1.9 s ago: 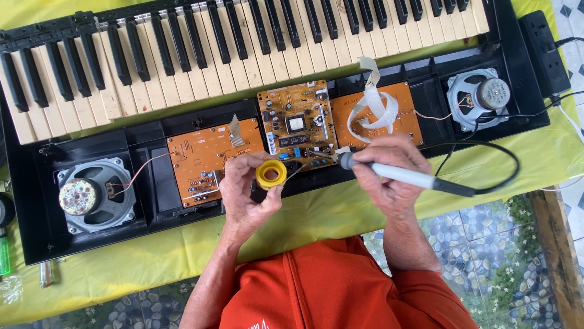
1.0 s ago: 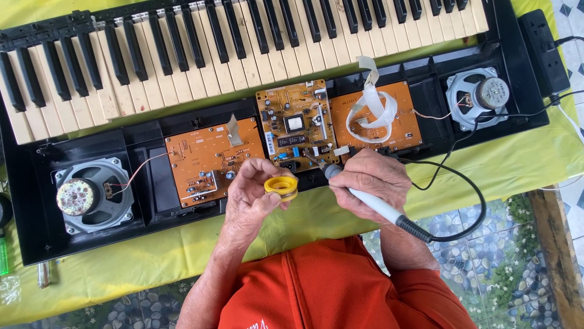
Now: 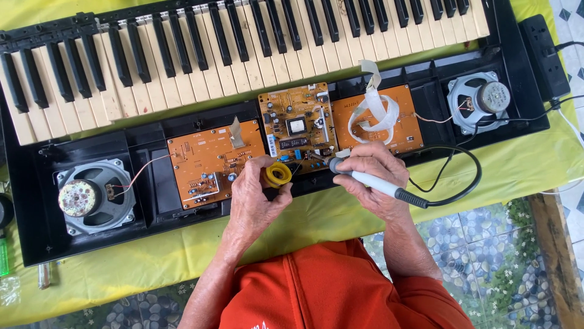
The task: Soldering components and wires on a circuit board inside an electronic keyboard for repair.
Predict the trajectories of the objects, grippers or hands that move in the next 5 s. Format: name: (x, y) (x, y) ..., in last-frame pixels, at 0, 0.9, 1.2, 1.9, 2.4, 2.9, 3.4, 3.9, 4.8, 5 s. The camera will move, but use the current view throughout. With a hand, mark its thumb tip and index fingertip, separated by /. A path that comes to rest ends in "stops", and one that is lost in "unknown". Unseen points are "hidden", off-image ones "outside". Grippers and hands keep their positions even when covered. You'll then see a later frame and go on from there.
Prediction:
white and grey soldering iron: (370, 181) (350, 184) (356, 183) (363, 182) (364, 178) (368, 176) (378, 176) (395, 155) (394, 149) (388, 154)
right hand: (336, 171)/(340, 164) (320, 171)/(323, 168) (324, 172)/(327, 168) (330, 170)/(333, 166) (333, 167)/(336, 163) (334, 165)/(338, 161) (342, 163)/(346, 161) (371, 149)/(366, 153) (356, 149)/(364, 144) (348, 151)/(357, 144)

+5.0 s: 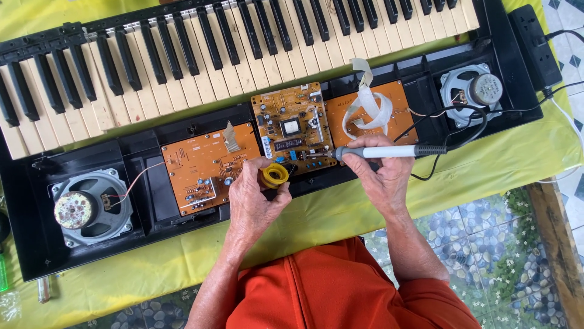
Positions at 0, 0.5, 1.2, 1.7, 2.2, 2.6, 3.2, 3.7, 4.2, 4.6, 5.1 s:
white and grey soldering iron: (383, 152) (368, 165) (310, 168) (329, 132) (342, 148) (337, 155) (334, 159) (346, 160) (334, 171) (334, 170) (334, 176)
yellow solder wire spool: (274, 175) (274, 175) (274, 178) (273, 176) (259, 176) (262, 174) (266, 172) (266, 177) stops
left hand: (285, 186)/(269, 163) (285, 187)/(270, 163) (285, 187)/(267, 166) (285, 185)/(267, 164) (272, 185)/(253, 164) (274, 183)/(256, 162) (276, 182)/(259, 160) (276, 188)/(260, 165) stops
right hand: (344, 151)/(352, 143) (334, 162)/(339, 153) (300, 164)/(305, 160) (309, 146)/(310, 142) (311, 148)/(315, 143) (307, 153)/(311, 148) (307, 155)/(310, 152) (312, 158)/(316, 154) (306, 165)/(309, 164) (307, 165)/(309, 164) (306, 170)/(308, 170)

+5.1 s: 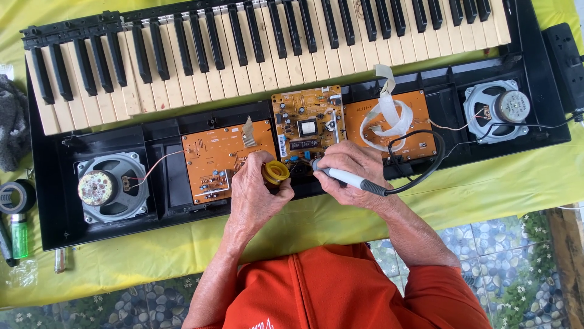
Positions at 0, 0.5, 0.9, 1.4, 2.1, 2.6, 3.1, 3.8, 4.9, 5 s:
white and grey soldering iron: (344, 176) (353, 179) (343, 181) (343, 179) (350, 179) (347, 178) (346, 179) (357, 177) (352, 177) (379, 168)
right hand: (317, 167)/(319, 168) (319, 168)/(321, 168) (315, 171)/(316, 170) (315, 170)/(316, 170) (319, 168)/(320, 168) (318, 168)/(319, 168) (316, 170)/(319, 169) (324, 165)/(326, 167) (326, 168)/(326, 169) (340, 162)/(342, 163)

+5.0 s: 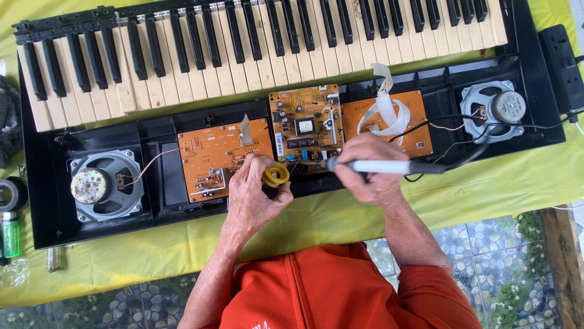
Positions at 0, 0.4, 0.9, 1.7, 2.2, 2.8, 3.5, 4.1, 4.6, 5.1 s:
white and grey soldering iron: (378, 166) (379, 167) (367, 166) (371, 163) (373, 169) (367, 173) (373, 170) (402, 168) (394, 169) (384, 170)
yellow solder wire spool: (276, 175) (295, 177) (297, 177) (294, 174) (300, 175) (304, 175) (309, 175) (310, 174) stops
left hand: (283, 185)/(275, 167) (296, 187)/(296, 169) (297, 187)/(298, 168) (295, 185)/(295, 168) (301, 185)/(302, 166) (307, 185)/(306, 166) (312, 184)/(312, 165) (312, 182)/(312, 166) (312, 179)/(312, 164) (315, 178)/(315, 162)
right hand: (338, 160)/(340, 161) (345, 157)/(348, 162) (335, 157)/(341, 162) (339, 154)/(344, 159) (341, 158)/(348, 165) (336, 163)/(342, 168) (342, 160)/(349, 166) (363, 154)/(367, 160) (358, 152)/(364, 159) (350, 155)/(356, 160)

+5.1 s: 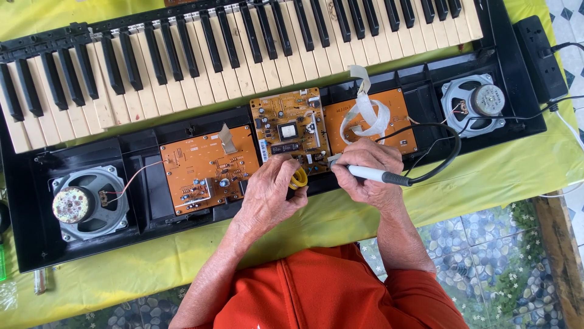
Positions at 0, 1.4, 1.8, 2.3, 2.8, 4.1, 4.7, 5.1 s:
white and grey soldering iron: (365, 173) (359, 164) (370, 150) (365, 130) (348, 138) (346, 144) (359, 142) (352, 136)
yellow solder wire spool: (297, 177) (291, 150) (303, 134) (292, 128) (294, 135) stops
left hand: (300, 184)/(298, 168) (286, 155)/(290, 141) (296, 140)/(306, 123) (297, 140)/(297, 115) (294, 146)/(299, 123) stops
right hand: (331, 160)/(338, 165) (317, 148)/(318, 131) (333, 133)/(351, 106) (341, 135)/(341, 125) (328, 137)/(331, 124) (323, 138)/(327, 132) (333, 135)/(338, 126) (332, 130)/(339, 124)

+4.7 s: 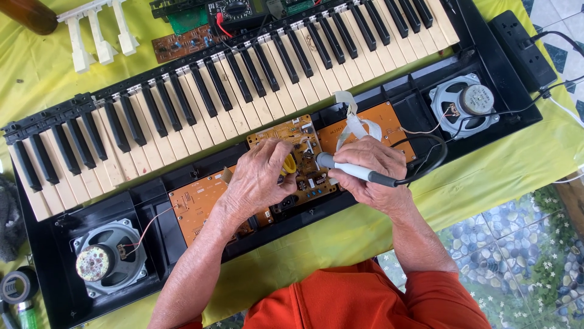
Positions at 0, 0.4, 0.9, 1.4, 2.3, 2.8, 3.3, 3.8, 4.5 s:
white and grey soldering iron: (351, 170) (344, 165) (345, 164) (345, 160) (344, 160) (345, 160) (345, 161) (354, 159) (353, 152)
yellow solder wire spool: (288, 164) (290, 166) (289, 164) (290, 163) (287, 159) (285, 160) (283, 158) (276, 152) hidden
left hand: (288, 175)/(290, 152) (290, 176)/(292, 154) (286, 173)/(290, 151) (288, 172)/(290, 151) (286, 169)/(286, 149) (285, 169)/(283, 147) (284, 169)/(283, 146) (276, 162)/(274, 141) (285, 161)/(294, 149)
right hand: (326, 167)/(329, 158) (324, 161)/(330, 156) (326, 160)/(331, 153) (326, 156)/(331, 149) (323, 156)/(327, 148) (323, 156)/(327, 149) (324, 157)/(328, 149) (332, 154)/(337, 146) (330, 146)/(338, 140)

